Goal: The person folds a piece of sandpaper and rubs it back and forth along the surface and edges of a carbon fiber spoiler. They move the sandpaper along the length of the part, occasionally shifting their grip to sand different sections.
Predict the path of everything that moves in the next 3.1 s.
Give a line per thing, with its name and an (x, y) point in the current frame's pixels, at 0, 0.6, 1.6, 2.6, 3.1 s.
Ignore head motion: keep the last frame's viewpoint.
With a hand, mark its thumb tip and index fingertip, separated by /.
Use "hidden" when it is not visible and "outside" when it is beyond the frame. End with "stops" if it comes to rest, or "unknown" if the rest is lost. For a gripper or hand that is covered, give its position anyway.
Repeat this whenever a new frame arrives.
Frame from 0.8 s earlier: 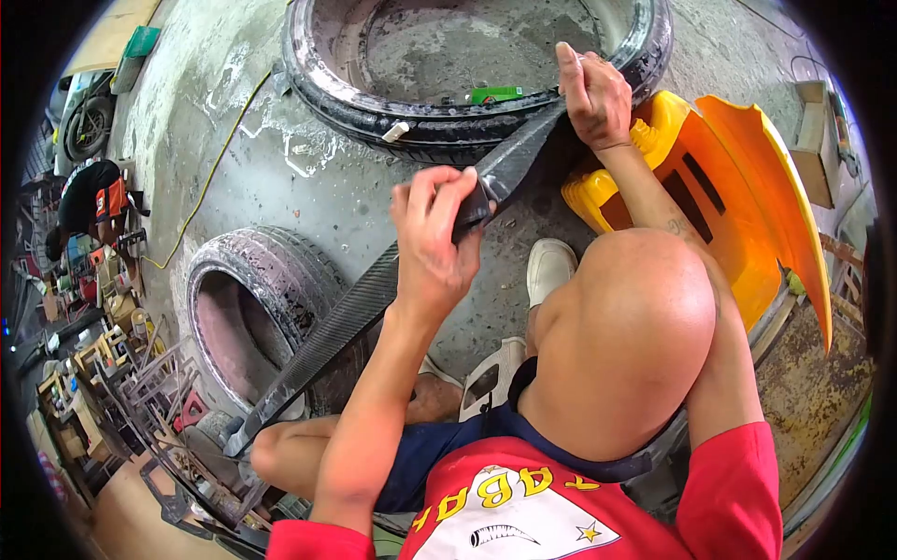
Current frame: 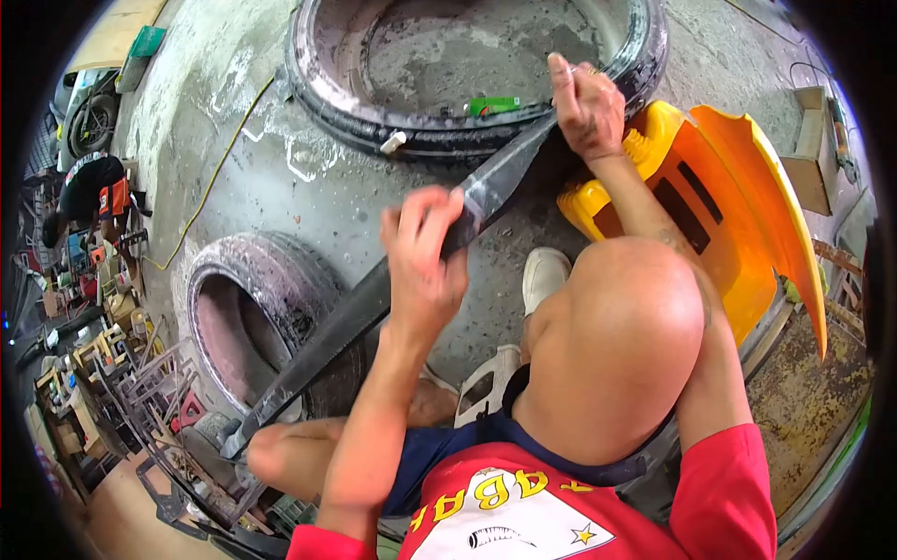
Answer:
folded dark sandpaper: (457, 230) (457, 221) (448, 200) (405, 214) (463, 210)
left hand: (462, 229)/(460, 199) (462, 220)/(461, 192) (462, 196)/(446, 180) (431, 213)/(412, 184) (458, 221)/(470, 194)

